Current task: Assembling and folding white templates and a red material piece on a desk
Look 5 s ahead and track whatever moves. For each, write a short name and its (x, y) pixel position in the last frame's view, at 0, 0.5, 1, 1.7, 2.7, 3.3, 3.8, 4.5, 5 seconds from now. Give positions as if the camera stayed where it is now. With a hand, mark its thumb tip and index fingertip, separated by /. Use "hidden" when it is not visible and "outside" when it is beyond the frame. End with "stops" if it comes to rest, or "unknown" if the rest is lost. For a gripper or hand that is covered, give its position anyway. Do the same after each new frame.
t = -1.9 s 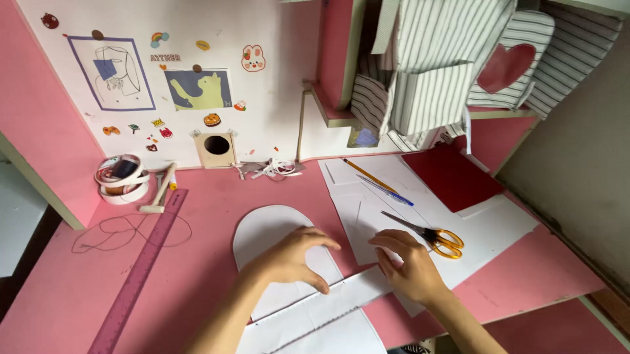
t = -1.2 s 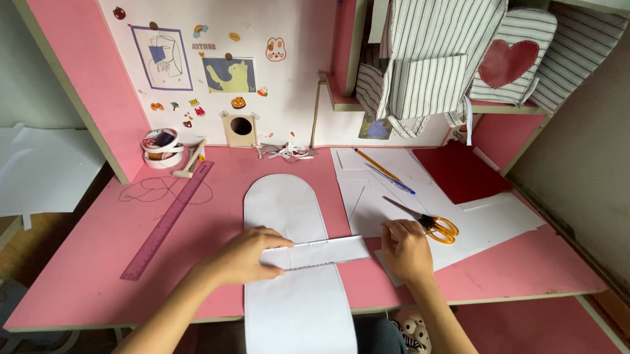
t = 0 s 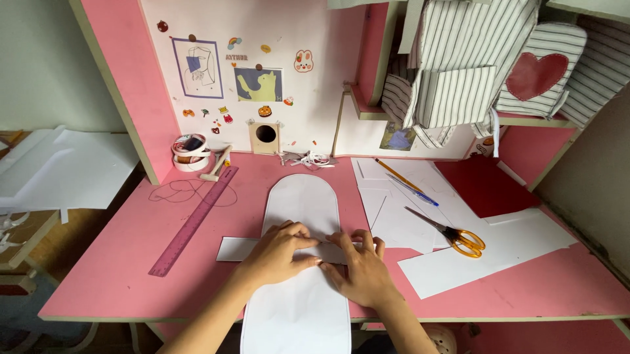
white oval template with red-backed cross strip: (300, 256) (298, 256) (299, 256) (300, 254) (294, 255) (292, 256) (289, 254) stops
left hand: (318, 261)/(318, 244) (318, 262)/(317, 244) (298, 262)/(300, 244) (289, 259)/(291, 241) (261, 260)/(261, 242) (251, 260)/(255, 242) (244, 259)/(248, 238) (233, 262)/(238, 242) (232, 262)/(225, 241)
right hand: (322, 267)/(332, 237) (322, 266)/(333, 246) (324, 263)/(331, 243) (324, 262)/(335, 229) (336, 266)/(344, 240) (337, 267)/(343, 247) (338, 265)/(347, 243) (341, 266)/(349, 246) (340, 267)/(353, 249)

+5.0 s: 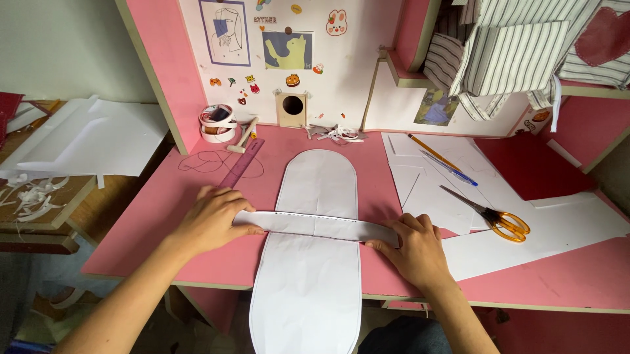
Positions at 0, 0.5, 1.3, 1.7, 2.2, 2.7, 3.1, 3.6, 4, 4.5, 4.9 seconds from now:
white oval template with red-backed cross strip: (314, 230) (316, 221) (325, 229) (332, 230) (333, 230) (337, 230) (335, 228) stops
left hand: (259, 233)/(252, 212) (253, 234)/(227, 216) (258, 212)/(259, 200) (268, 194)/(264, 193) (283, 223)/(289, 183) (291, 235)/(304, 196) (304, 229)/(309, 221) (294, 210)/(305, 196) (299, 205)/(303, 202) (300, 207)/(301, 202) (299, 219)/(300, 202)
right hand: (370, 244)/(384, 227) (371, 244)/(390, 228) (375, 250)/(383, 224) (385, 251)/(382, 219) (381, 250)/(386, 210) (383, 250)/(385, 214) (388, 234)/(391, 217) (315, 227)/(316, 208) (338, 224)/(321, 217) (332, 227)/(314, 218) (333, 228)/(315, 219)

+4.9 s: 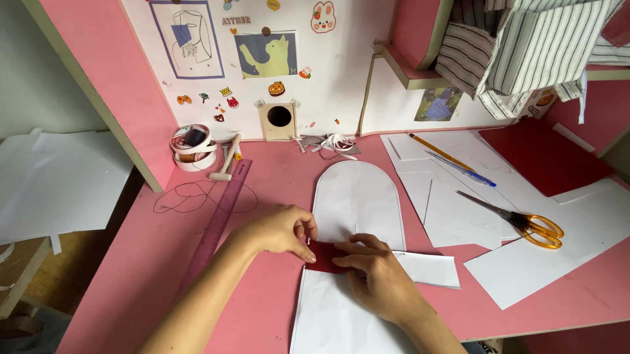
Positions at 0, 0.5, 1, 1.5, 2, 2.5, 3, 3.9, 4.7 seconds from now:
white oval template with red-backed cross strip: (356, 265) (356, 265) (356, 275) (355, 272) (359, 283) (363, 288) stops
left hand: (314, 265)/(311, 242) (317, 249)/(312, 237) (310, 287)/(314, 246) (311, 251)/(313, 236) (339, 238)/(320, 247) (392, 299)/(398, 288) (401, 273)/(386, 256) (403, 274)/(389, 272) (395, 277)/(389, 267)
right hand: (355, 270)/(332, 261) (355, 269)/(333, 261) (353, 279)/(336, 276) (357, 284)/(338, 277) (439, 301)/(432, 259) (444, 267)/(436, 250) (429, 252)/(409, 244) (431, 327)/(415, 285) (427, 275)/(425, 291)

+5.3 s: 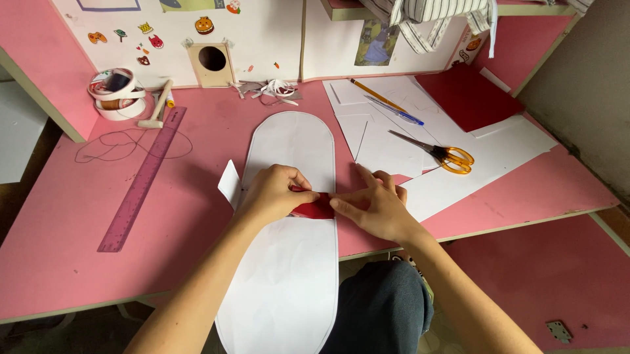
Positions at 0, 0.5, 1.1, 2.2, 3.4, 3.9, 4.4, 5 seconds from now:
left hand: (313, 198)/(308, 192) (309, 199)/(307, 192) (312, 196)/(309, 191) (322, 206)/(330, 188) (320, 210)/(328, 201) (342, 245)/(356, 241) (186, 282)/(185, 281) outside
right hand: (328, 206)/(330, 199) (339, 192)/(331, 191) (323, 226)/(337, 185) (324, 225)/(337, 197) (325, 225)/(336, 186) (336, 223)/(342, 190) stops

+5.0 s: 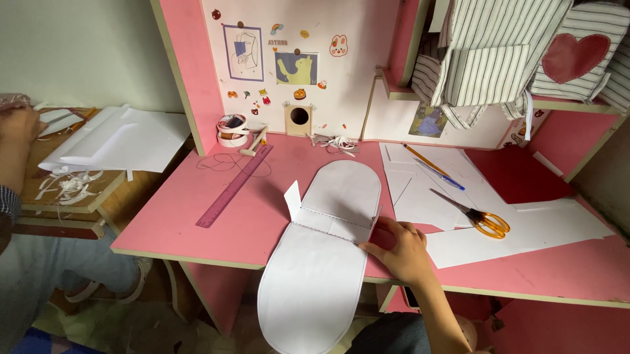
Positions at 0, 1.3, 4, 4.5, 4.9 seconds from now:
left hand: (28, 124)/(41, 128) (25, 132)/(46, 117) unknown
right hand: (360, 246)/(375, 220) (360, 243)/(377, 222) (363, 243)/(385, 230) (366, 243)/(384, 228) (365, 242)/(380, 233)

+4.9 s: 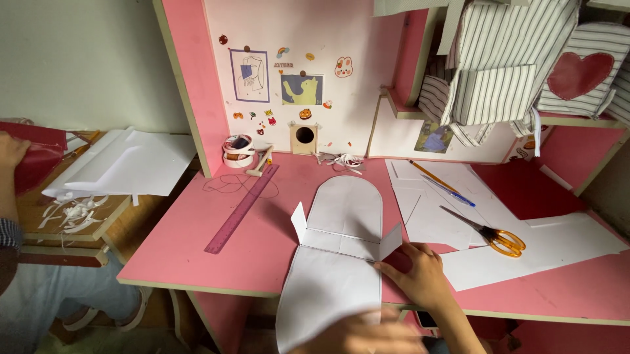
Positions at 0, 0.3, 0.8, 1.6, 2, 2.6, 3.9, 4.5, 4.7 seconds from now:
white oval template with red-backed cross strip: (340, 249) (341, 246) (344, 233) (344, 244) (342, 233) (343, 236) (344, 234) (345, 234) (344, 228)
left hand: (81, 149)/(75, 161) (281, 187)/(280, 180) (295, 183)/(291, 181) (324, 226)/(329, 210) (327, 207)/(322, 209) (330, 209)/(333, 204) (333, 202)/(321, 212) (329, 207)/(318, 216) (328, 203)/(318, 213)
right hand: (377, 266)/(391, 255) (381, 252)/(390, 249) (381, 213)/(377, 191) (374, 219)/(375, 199) (373, 210)/(366, 202) (374, 212)/(380, 197) (380, 211)/(383, 201) (376, 211)/(374, 208) (369, 213)/(376, 205)

